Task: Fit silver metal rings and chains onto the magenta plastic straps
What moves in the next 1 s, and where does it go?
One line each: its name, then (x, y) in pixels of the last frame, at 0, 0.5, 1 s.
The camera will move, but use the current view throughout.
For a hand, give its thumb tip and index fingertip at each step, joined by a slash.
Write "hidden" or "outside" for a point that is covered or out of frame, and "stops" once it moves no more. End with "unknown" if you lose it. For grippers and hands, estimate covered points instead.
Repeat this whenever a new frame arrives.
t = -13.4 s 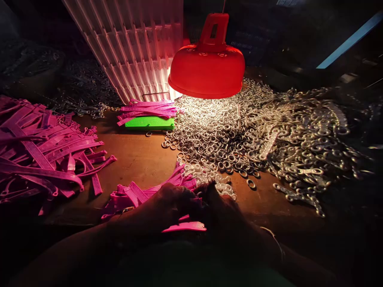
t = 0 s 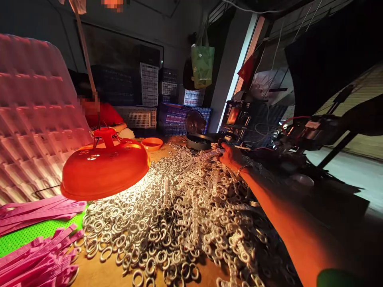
bunch of silver chains: (214, 153) (189, 207) (167, 271)
right hand: (217, 153)/(218, 144) (185, 227)/(175, 220) outside

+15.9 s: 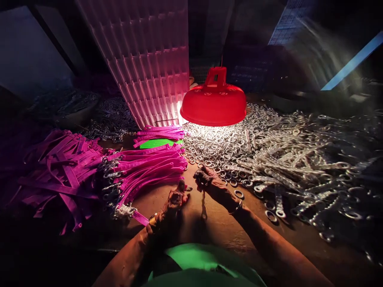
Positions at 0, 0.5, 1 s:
short silver chain: (203, 195) (194, 188) (192, 194)
left hand: (187, 185)/(189, 192) (189, 194)/(188, 197) (192, 194)/(186, 202)
right hand: (198, 173)/(197, 174) (194, 184)/(190, 186) (190, 191)/(190, 194)

